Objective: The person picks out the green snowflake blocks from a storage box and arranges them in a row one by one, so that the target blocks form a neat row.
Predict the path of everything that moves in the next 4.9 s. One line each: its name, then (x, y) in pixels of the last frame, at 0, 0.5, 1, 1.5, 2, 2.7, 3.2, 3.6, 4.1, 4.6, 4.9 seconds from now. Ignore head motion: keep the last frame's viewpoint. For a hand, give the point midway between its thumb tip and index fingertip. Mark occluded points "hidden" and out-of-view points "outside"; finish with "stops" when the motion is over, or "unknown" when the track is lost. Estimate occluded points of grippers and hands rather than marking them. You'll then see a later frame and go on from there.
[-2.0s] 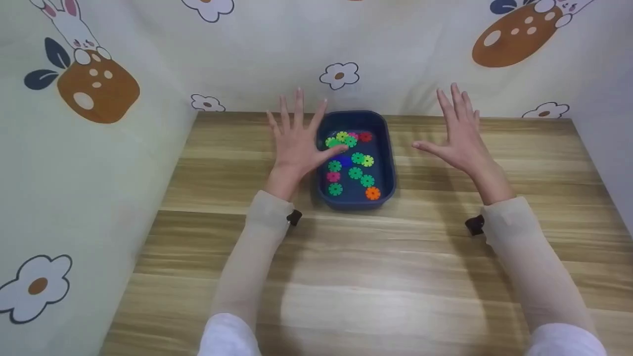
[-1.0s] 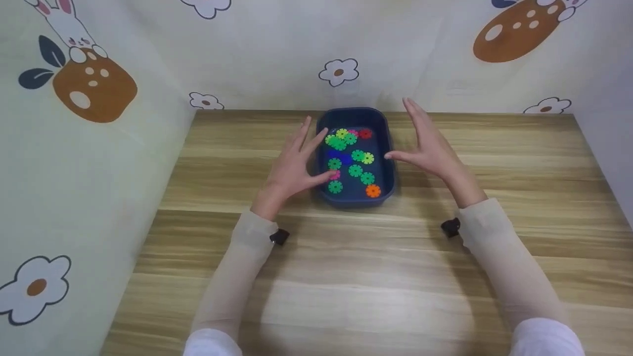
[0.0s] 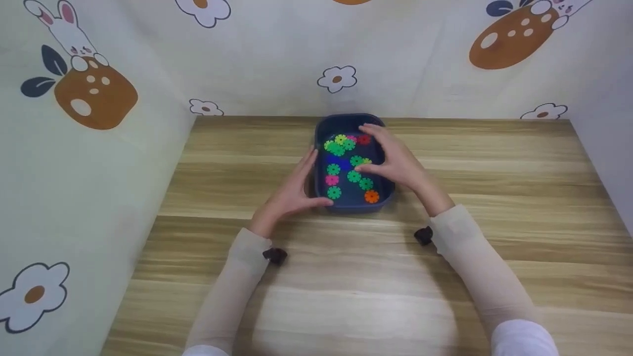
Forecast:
green snowflake block: (334, 193) (334, 193) (334, 193) (329, 196) (329, 196) (330, 196) (328, 190) (330, 182) (334, 175) (343, 163) (350, 156)
right hand: (352, 150) (334, 170) (333, 188) (329, 196) (325, 204) (328, 197) (326, 187) (328, 179) (335, 172) (344, 161) (351, 154)

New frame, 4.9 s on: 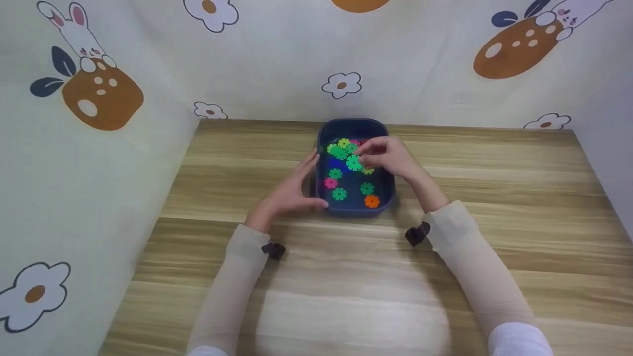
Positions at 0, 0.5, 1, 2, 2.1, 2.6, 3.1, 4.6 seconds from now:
green snowflake block: (353, 162) (367, 151) (384, 140) (409, 135) (409, 137) (408, 145) (408, 150) (407, 151)
right hand: (354, 159) (368, 149) (386, 139) (411, 138) (411, 139) (411, 148) (411, 151) (403, 142)

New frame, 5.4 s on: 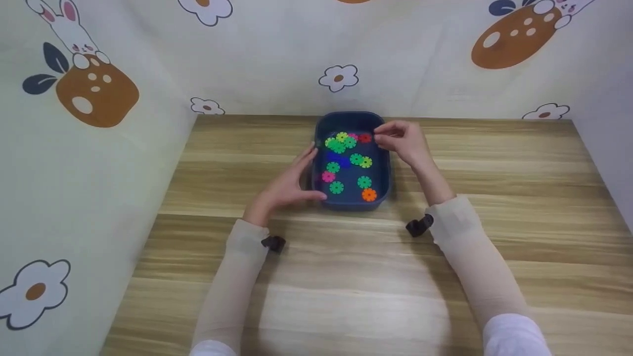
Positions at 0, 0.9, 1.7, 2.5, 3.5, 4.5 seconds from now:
green snowflake block: (336, 187) (336, 187) (336, 187) (333, 182) (349, 155) (385, 133)
right hand: (371, 137) (332, 168) (334, 189) (332, 181) (349, 152) (388, 132)

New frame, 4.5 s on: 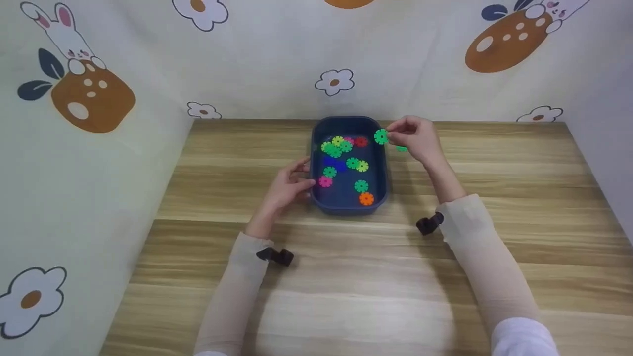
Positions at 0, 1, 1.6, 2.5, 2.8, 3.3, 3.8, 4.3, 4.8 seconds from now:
green snowflake block: (381, 136) (415, 133) (418, 140) (418, 146) stops
right hand: (384, 135) (417, 134) (420, 142) (421, 146) (423, 146) (421, 144) (416, 142) (403, 139) (373, 140)

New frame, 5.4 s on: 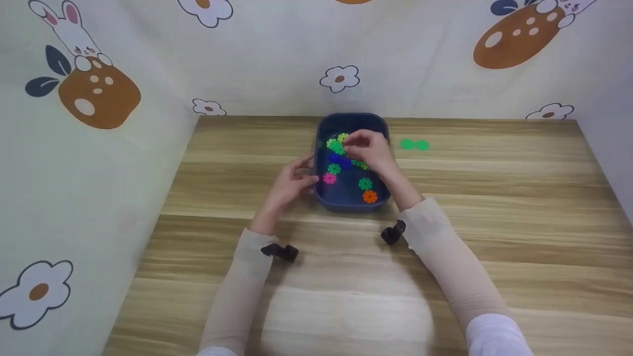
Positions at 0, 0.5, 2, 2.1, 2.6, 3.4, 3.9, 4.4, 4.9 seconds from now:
green snowflake block: (333, 169) (333, 169) (332, 171) (330, 171) (331, 167) (332, 159) (342, 148) (359, 133) (381, 127)
right hand: (340, 148) (333, 155) (328, 172) (328, 172) (330, 167) (332, 158) (343, 147) (360, 133) (383, 126)

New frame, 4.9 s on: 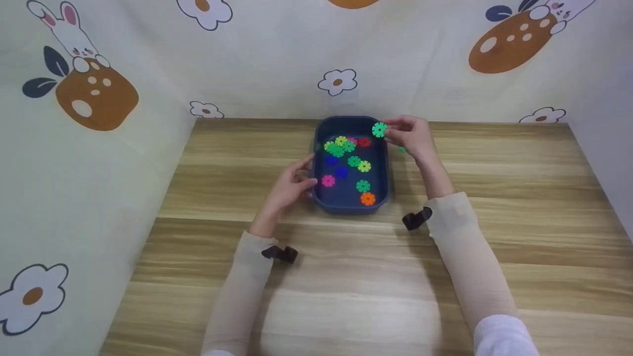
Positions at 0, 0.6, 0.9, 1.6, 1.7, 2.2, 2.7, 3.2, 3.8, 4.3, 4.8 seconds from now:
green snowflake block: (379, 130) (409, 129) (425, 131) (436, 145) stops
right hand: (380, 129) (411, 129) (426, 133) (436, 145) (436, 147) (435, 148) (440, 146) (437, 142) (408, 132) (378, 132) (352, 139)

